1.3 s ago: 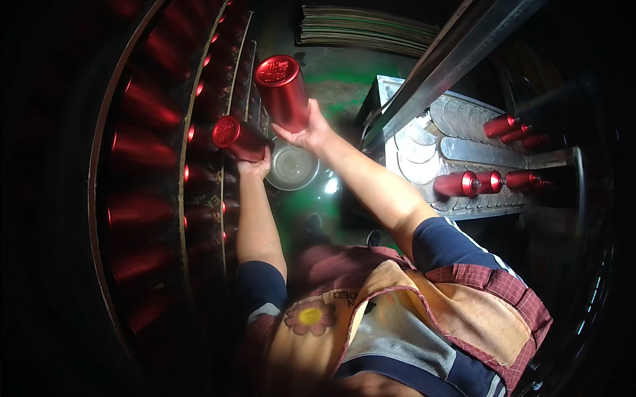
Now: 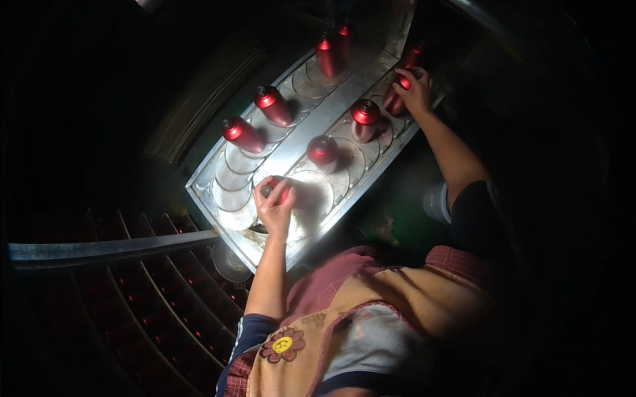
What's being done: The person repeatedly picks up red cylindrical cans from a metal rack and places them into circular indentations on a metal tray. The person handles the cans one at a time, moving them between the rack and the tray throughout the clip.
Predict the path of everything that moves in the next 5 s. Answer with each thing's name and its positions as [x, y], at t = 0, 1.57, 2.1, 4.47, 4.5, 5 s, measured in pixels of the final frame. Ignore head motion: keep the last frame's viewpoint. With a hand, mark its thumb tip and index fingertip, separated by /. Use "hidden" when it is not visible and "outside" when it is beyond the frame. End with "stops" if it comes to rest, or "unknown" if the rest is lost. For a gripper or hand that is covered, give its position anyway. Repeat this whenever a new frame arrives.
red metallic bottle: hidden hidden outside [162, 313] [163, 312] [205, 334]
red metallic bottle: hidden outside outside [133, 301] [134, 303] [283, 339]

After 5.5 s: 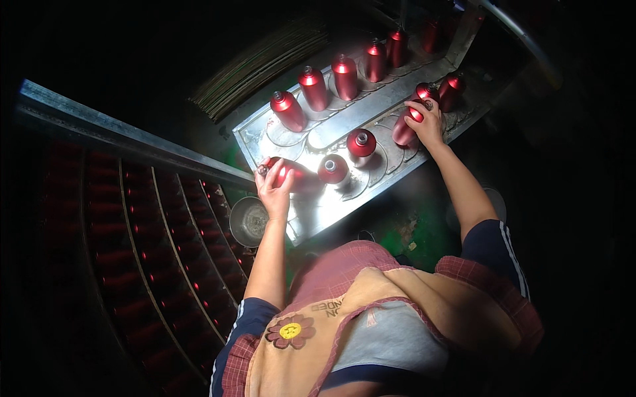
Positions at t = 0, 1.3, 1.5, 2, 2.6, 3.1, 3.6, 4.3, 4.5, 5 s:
left hand: [288, 174]/[279, 163] [186, 234]/[185, 230] [185, 221]/[185, 217] [187, 171]/[188, 167] [227, 98]/[230, 95] [228, 68]/[233, 66] [237, 40]/[243, 40] [320, 28]/[324, 29] [339, 36]/[344, 39] [337, 57]/[337, 63]
right hand: [409, 120]/[408, 104] [190, 156]/[195, 118] [193, 150]/[198, 121] [197, 157]/[198, 142] [182, 156]/[185, 163] [192, 209]/[202, 183] [188, 210]/[197, 173] [176, 237]/[193, 193] [164, 223]/[192, 183] [105, 75]/[111, 98]

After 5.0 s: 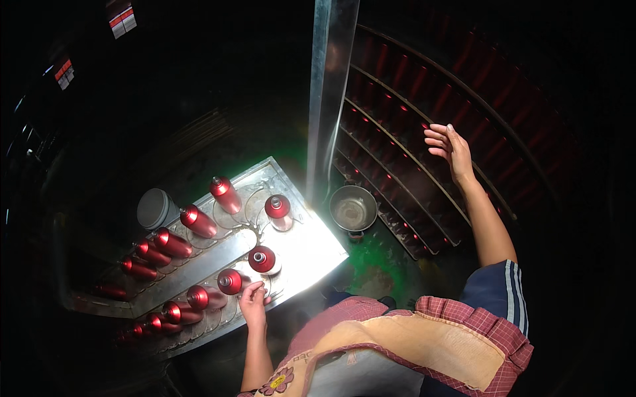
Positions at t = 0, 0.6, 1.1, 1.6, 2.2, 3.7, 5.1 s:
red metallic bottle: hidden [549, 110] [536, 108] [521, 106] [357, 141] [274, 329] [195, 307]
red metallic bottle: hidden [588, 175] [582, 172] [588, 197] [429, 156] [388, 251] [342, 278]
left hand: [262, 290]/[262, 284] [427, 183]/[432, 171] [553, 102]/[559, 86] [516, 111]/[522, 83] [356, 135]/[360, 137] [246, 310]/[257, 308] [186, 302]/[179, 297]
right hand: [451, 124]/[432, 126] [595, 188]/[605, 170] [584, 165]/[590, 148] [589, 209]/[603, 195] [455, 153]/[440, 143] [383, 249]/[365, 251] [351, 248]/[335, 243]

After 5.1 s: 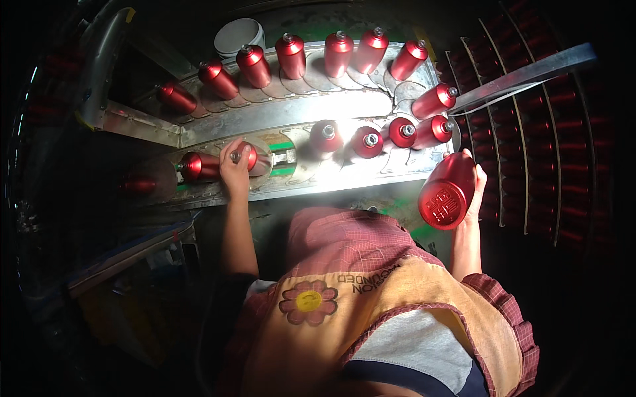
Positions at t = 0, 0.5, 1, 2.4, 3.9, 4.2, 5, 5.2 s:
red metallic bottle: [250, 159] [302, 145] [302, 145] [330, 145] hidden hidden hidden hidden
red metallic bottle: [447, 191] [468, 197] [490, 188] [466, 139] hidden hidden hidden hidden
red metallic bottle: hidden hidden hidden hidden [581, 183] [583, 172] [523, 121] [516, 112]
red metallic bottle: hidden hidden hidden hidden [585, 201] [585, 207] [540, 148] [533, 134]
left hand: [248, 148]/[241, 140] [389, 138]/[385, 113] [442, 141]/[442, 123] [357, 136]/[346, 128] [588, 188]/[593, 186] [584, 178]/[591, 176] [517, 114]/[516, 120] [511, 110]/[513, 117]
right hand: [480, 166]/[462, 153] [498, 182]/[487, 168] [512, 173]/[502, 159] [462, 162]/[463, 155] [588, 198]/[592, 197] [586, 208]/[591, 208] [547, 155]/[543, 146] [539, 141]/[534, 131]

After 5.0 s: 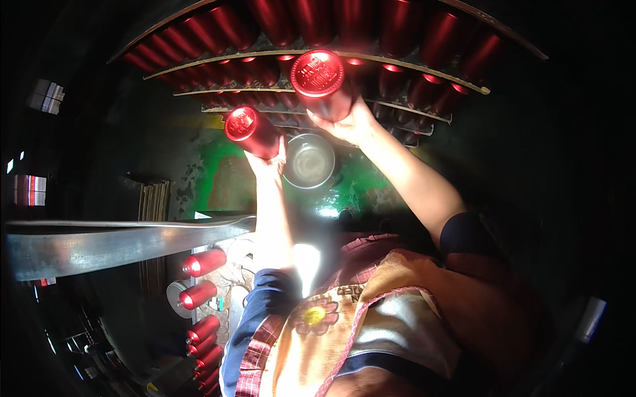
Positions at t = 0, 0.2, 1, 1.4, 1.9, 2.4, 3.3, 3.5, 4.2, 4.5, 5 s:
red metallic bottle: [253, 132] [244, 128] [326, 279] [315, 333] [260, 349] [262, 334] hidden hidden hidden hidden hidden
red metallic bottle: [323, 85] [291, 86] [397, 177] [380, 219] [264, 324] [259, 307] hidden hidden hidden hidden hidden
red metallic bottle: hidden hidden hidden hidden hidden hidden outside outside [296, 93] [287, 120] [258, 116]
red metallic bottle: hidden hidden hidden hidden hidden hidden outside outside [524, 93] [354, 93] [299, 73]
left hand: [243, 138]/[259, 129] [244, 128]/[261, 119] [298, 266]/[309, 256] [284, 339]/[286, 330] [267, 343]/[260, 343] [278, 337]/[277, 334] outside outside [258, 93]/[216, 80] [267, 120]/[275, 115] [262, 114]/[276, 107]
right hand: [344, 73]/[315, 82] [309, 75]/[282, 87] [392, 167]/[376, 170] [377, 202]/[363, 207] [271, 329]/[258, 327] [279, 310]/[264, 315] outside outside [533, 108]/[538, 83] [374, 72]/[359, 67] [308, 69]/[291, 80]

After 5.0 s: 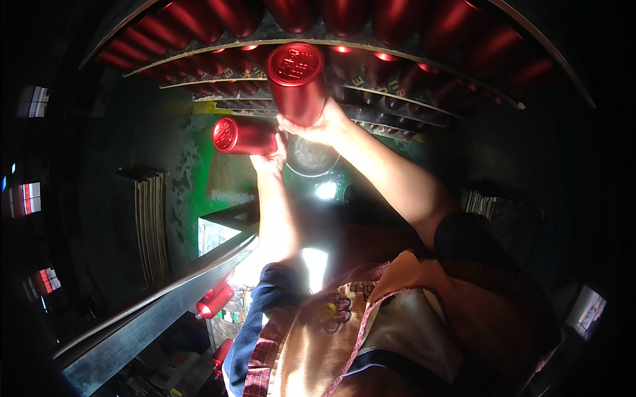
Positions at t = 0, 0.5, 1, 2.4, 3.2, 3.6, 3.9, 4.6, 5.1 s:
red metallic bottle: [245, 136] [248, 155] [316, 317] [204, 336] hidden hidden hidden hidden hidden
red metallic bottle: [297, 83] [341, 101] [408, 209] [205, 318] hidden hidden hidden hidden hidden
red metallic bottle: hidden hidden hidden hidden hidden outside hidden [292, 119] [259, 119]
red metallic bottle: hidden hidden hidden hidden hidden hidden hidden [471, 117] [288, 66]
left hand: [250, 133]/[267, 122] [247, 148]/[265, 130] [282, 322]/[286, 313] [250, 329]/[245, 326] outside unknown
right hand: [309, 77]/[286, 92] [338, 95]/[307, 111] [406, 196]/[388, 209] [218, 309]/[212, 308] unknown

